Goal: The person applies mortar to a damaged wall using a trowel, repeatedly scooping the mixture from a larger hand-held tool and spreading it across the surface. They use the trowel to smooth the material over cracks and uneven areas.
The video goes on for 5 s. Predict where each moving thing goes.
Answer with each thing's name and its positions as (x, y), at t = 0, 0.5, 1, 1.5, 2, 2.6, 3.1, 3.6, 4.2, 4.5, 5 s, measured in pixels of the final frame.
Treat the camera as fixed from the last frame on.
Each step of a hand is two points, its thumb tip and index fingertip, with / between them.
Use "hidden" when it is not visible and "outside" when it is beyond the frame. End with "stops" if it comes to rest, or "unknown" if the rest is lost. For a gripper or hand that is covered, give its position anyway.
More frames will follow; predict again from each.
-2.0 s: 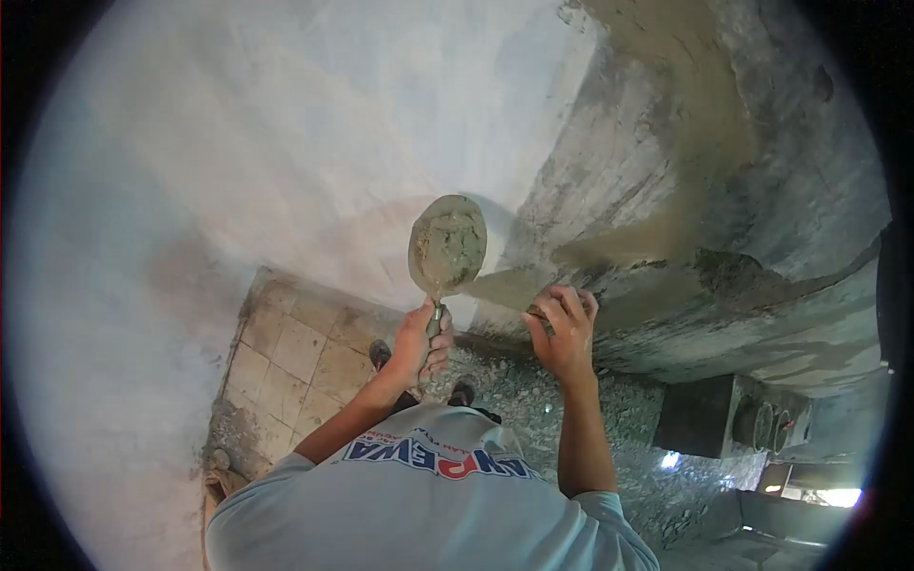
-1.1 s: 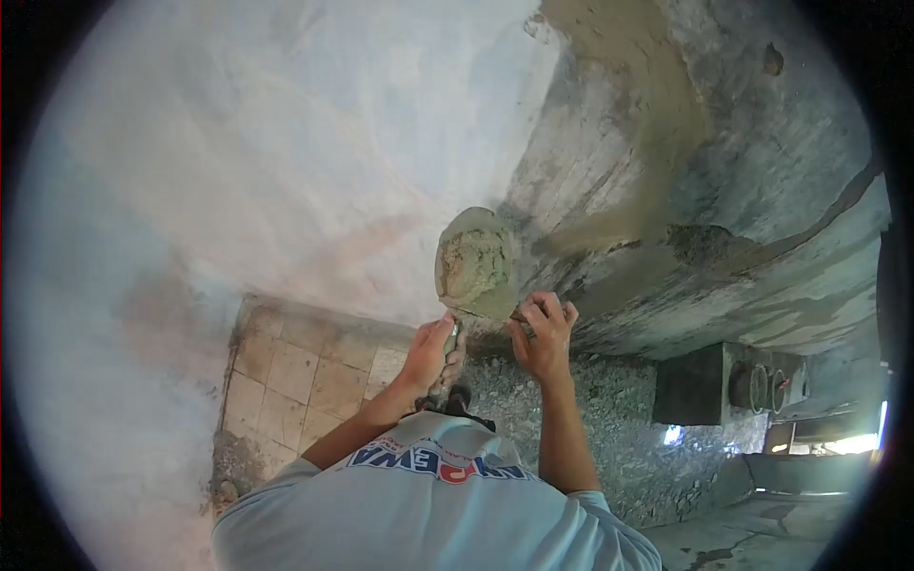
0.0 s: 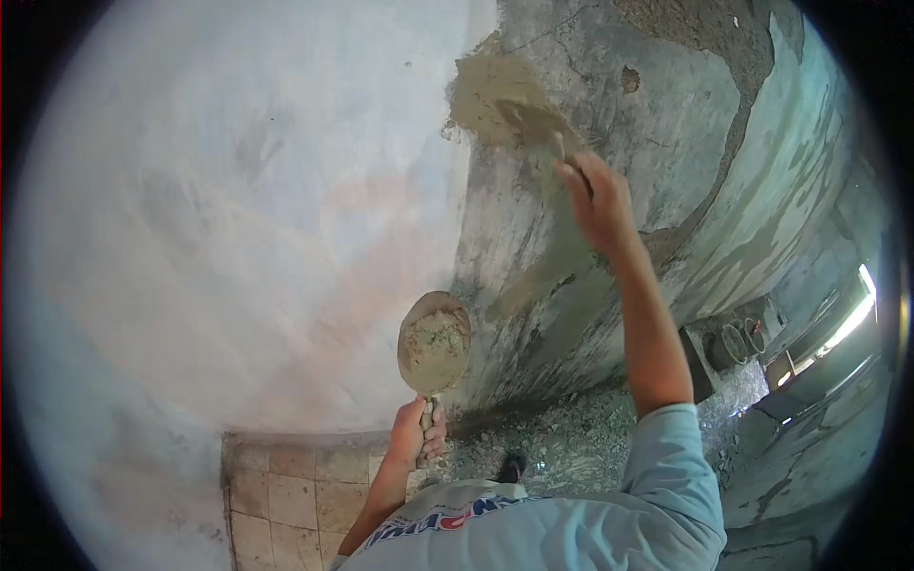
large oval trowel: (434, 347) (419, 329) (425, 309) (461, 335) (476, 339) (484, 353) (443, 365) (431, 370) (446, 371) (451, 371) (419, 363)
small pointed trowel: (543, 128) (582, 189) (468, 357) (507, 330) (509, 370) (521, 339) (552, 226) (534, 115) (569, 169) (529, 136) (471, 102)
left hand: (419, 392)/(435, 419) (402, 377)/(414, 406) (416, 353)/(435, 382) (442, 378)/(452, 407) (453, 381)/(462, 409) (457, 391)/(465, 423) (424, 407)/(436, 434) (416, 414)/(432, 440) (427, 414)/(441, 438) (433, 412)/(447, 436) (405, 407)/(422, 430)
right hand: (563, 171)/(567, 169) (598, 220)/(604, 235) (490, 390)/(499, 378) (516, 353)/(527, 341) (511, 383)/(517, 371) (517, 340)/(517, 328) (551, 246)/(562, 236) (556, 157)/(562, 148) (583, 212)/(587, 206) (538, 179)/(524, 191) (478, 142)/(472, 158)

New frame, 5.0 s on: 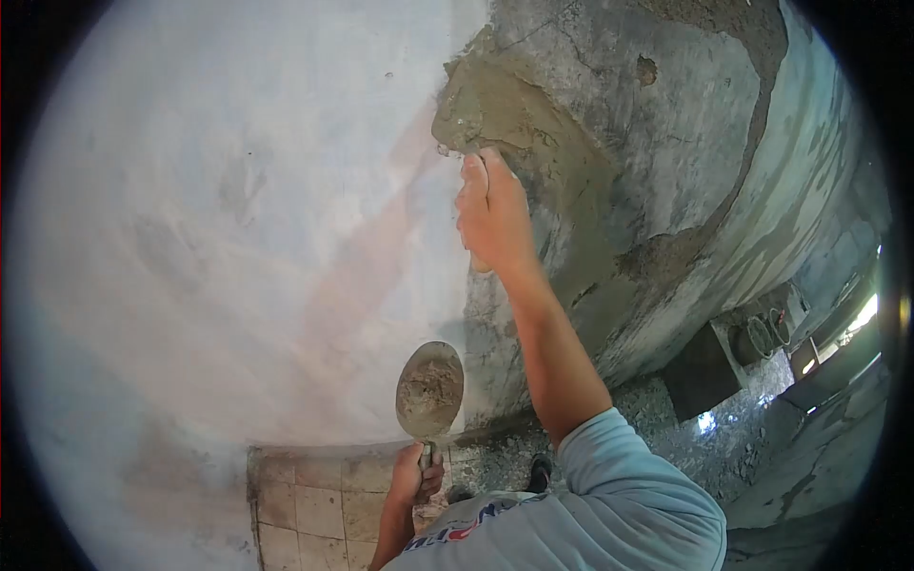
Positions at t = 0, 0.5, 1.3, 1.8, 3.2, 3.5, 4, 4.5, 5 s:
large oval trowel: (430, 393) (433, 393) (434, 405) (420, 403) (425, 411) (437, 411) (422, 420) stops
small pointed trowel: (460, 117) (507, 111) (566, 160) (485, 106) (529, 126) (554, 182) (540, 130) (499, 190) (579, 173)
left hand: (417, 438)/(435, 460) (418, 435)/(436, 458) (422, 447)/(437, 468) (411, 445)/(429, 466) (415, 449)/(433, 469) (424, 451)/(440, 471) (412, 460)/(432, 480) (409, 457)/(429, 477) (410, 456)/(428, 474)
right hand: (471, 163)/(467, 181) (520, 158)/(529, 160) (577, 199)/(562, 223) (500, 142)/(497, 172) (568, 167)/(574, 157) (574, 224)/(588, 218) (553, 180)/(538, 190) (529, 233)/(511, 243) (589, 213)/(600, 217)

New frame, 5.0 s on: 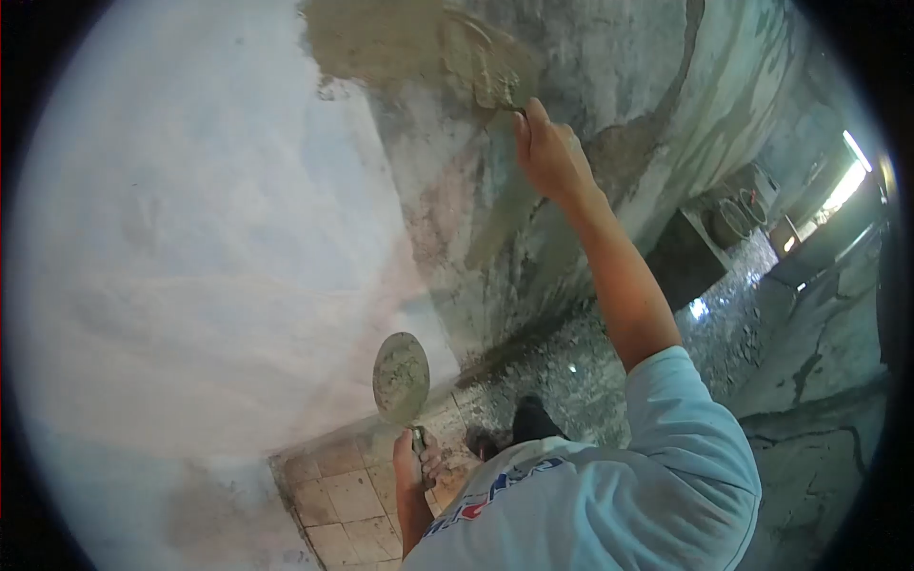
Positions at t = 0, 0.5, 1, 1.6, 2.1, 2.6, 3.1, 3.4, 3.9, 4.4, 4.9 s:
large oval trowel: (401, 383) (419, 359) (417, 351) (415, 349) (403, 353) (411, 356) (401, 355) (408, 355) (415, 347) (418, 343) (402, 351)
small pointed trowel: (493, 79) (544, 196) (455, 75) (513, 61) (339, 71) (459, 20) (351, 113) (472, 25) (400, 107) (451, 68) (502, 103)
left hand: (403, 426)/(426, 440) (420, 406)/(443, 423) (423, 398)/(451, 409) (419, 396)/(449, 410) (412, 400)/(441, 412) (418, 404)/(445, 415) (411, 401)/(441, 413) (415, 402)/(443, 415) (420, 394)/(448, 407) (423, 388)/(448, 400) (404, 399)/(427, 415)
right hand: (514, 118)/(529, 120) (555, 229)/(557, 218) (490, 120)/(490, 118) (535, 106)/(514, 121) (370, 126)/(382, 131) (478, 69)/(467, 83) (412, 130)/(421, 145) (497, 72)/(481, 96) (453, 125)/(460, 136) (487, 112)/(498, 106) (519, 153)/(491, 157)

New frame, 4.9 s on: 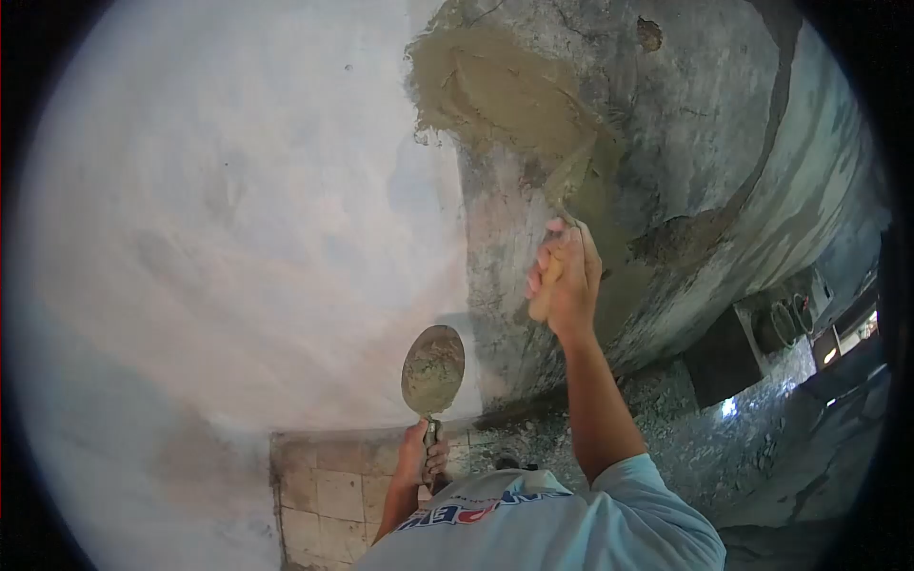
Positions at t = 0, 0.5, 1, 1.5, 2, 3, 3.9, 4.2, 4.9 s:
large oval trowel: (433, 374) (388, 374) (401, 366) (406, 366) (408, 365) (405, 376) (416, 371) (428, 372) (417, 389)
small pointed trowel: (568, 181) (436, 119) (457, 126) (460, 186) (483, 94) (477, 135) (555, 172) (567, 207) (543, 338)
left hand: (421, 416)/(437, 436) (371, 411)/(385, 433) (382, 401)/(392, 425) (388, 400)/(399, 423) (390, 399)/(399, 422) (388, 410)/(400, 431) (401, 405)/(409, 428) (407, 405)/(416, 427) (392, 421)/(397, 443)
right hand: (574, 229)/(550, 227) (447, 172)/(420, 181) (472, 191)/(448, 201) (476, 237)/(476, 235) (485, 142)/(495, 145) (479, 181)/(453, 180) (568, 216)/(540, 215) (562, 243)/(538, 239) (534, 385)/(522, 386)

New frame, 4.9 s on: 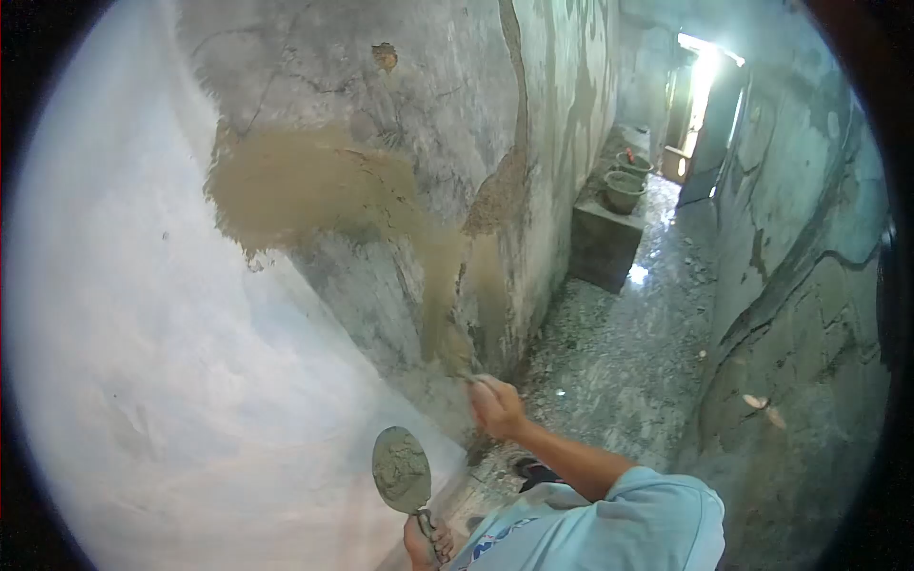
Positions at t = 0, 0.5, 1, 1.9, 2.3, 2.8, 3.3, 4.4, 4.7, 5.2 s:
large oval trowel: (403, 473) (429, 479) (489, 478) (584, 423) (599, 415) (597, 433) (578, 439) (446, 391) (433, 402) (416, 409)
small pointed trowel: (456, 351) (562, 385) (616, 401) (657, 405) (645, 357) (620, 379) (600, 412) (414, 210) (388, 207) (415, 237)
left hand: (410, 511)/(431, 523) (455, 526)/(452, 530) (525, 507)/(533, 517) (610, 464)/(613, 474) (624, 454)/(623, 459) (625, 472)/(620, 475) (613, 469)/(612, 477) (487, 426)/(492, 445) (474, 436)/(481, 448) (458, 442)/(463, 454)
right hand: (481, 389)/(474, 397) (652, 512)/(657, 508) (626, 406)/(629, 404) (657, 427)/(656, 428) (675, 376)/(663, 368) (656, 375)/(639, 367) (637, 418)/(618, 418) (466, 251)/(451, 234) (440, 253)/(430, 220) (457, 279)/(448, 248)

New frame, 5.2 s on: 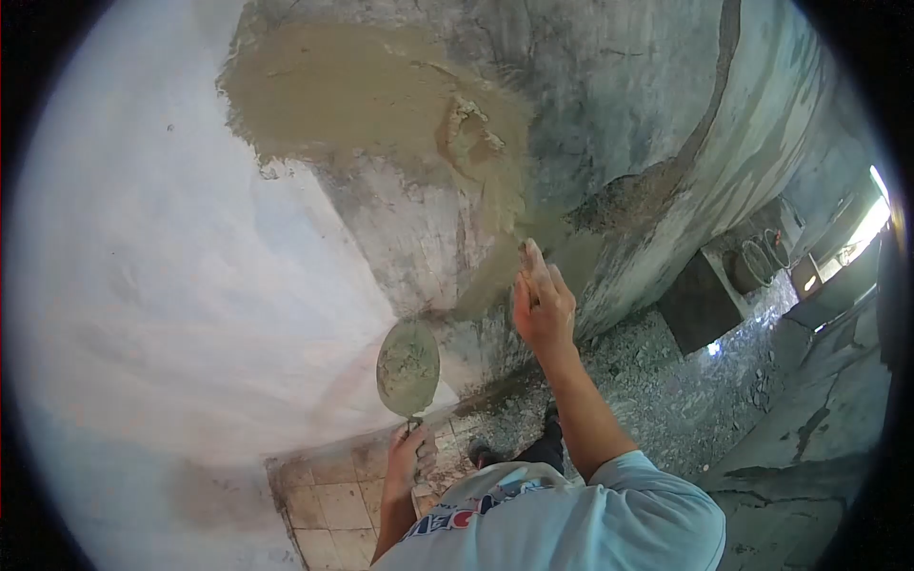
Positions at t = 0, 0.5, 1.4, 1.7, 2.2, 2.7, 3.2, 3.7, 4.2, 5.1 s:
large oval trowel: (408, 371) (430, 366) (431, 370) (435, 373) (433, 365) (438, 369) (429, 365) (438, 367) (418, 374) (413, 386)
small pointed trowel: (504, 204) (490, 146) (521, 214) (513, 139) (528, 191) (478, 151) (495, 224) (453, 137) (478, 168) (488, 135)
left hand: (424, 426)/(421, 439) (443, 420)/(439, 436) (443, 425)/(440, 437) (445, 429)/(442, 440) (444, 422)/(441, 431) (446, 425)/(444, 435) (439, 420)/(438, 429) (447, 420)/(444, 434) (429, 427)/(427, 437) (427, 436)/(425, 449)
right hand: (525, 277)/(533, 240) (529, 236)/(532, 193) (543, 279)/(552, 246) (550, 225)/(555, 185) (552, 253)/(556, 224) (528, 239)/(526, 198) (522, 285)/(523, 255) (484, 226)/(486, 182) (498, 246)/(510, 210) (487, 217)/(497, 177)

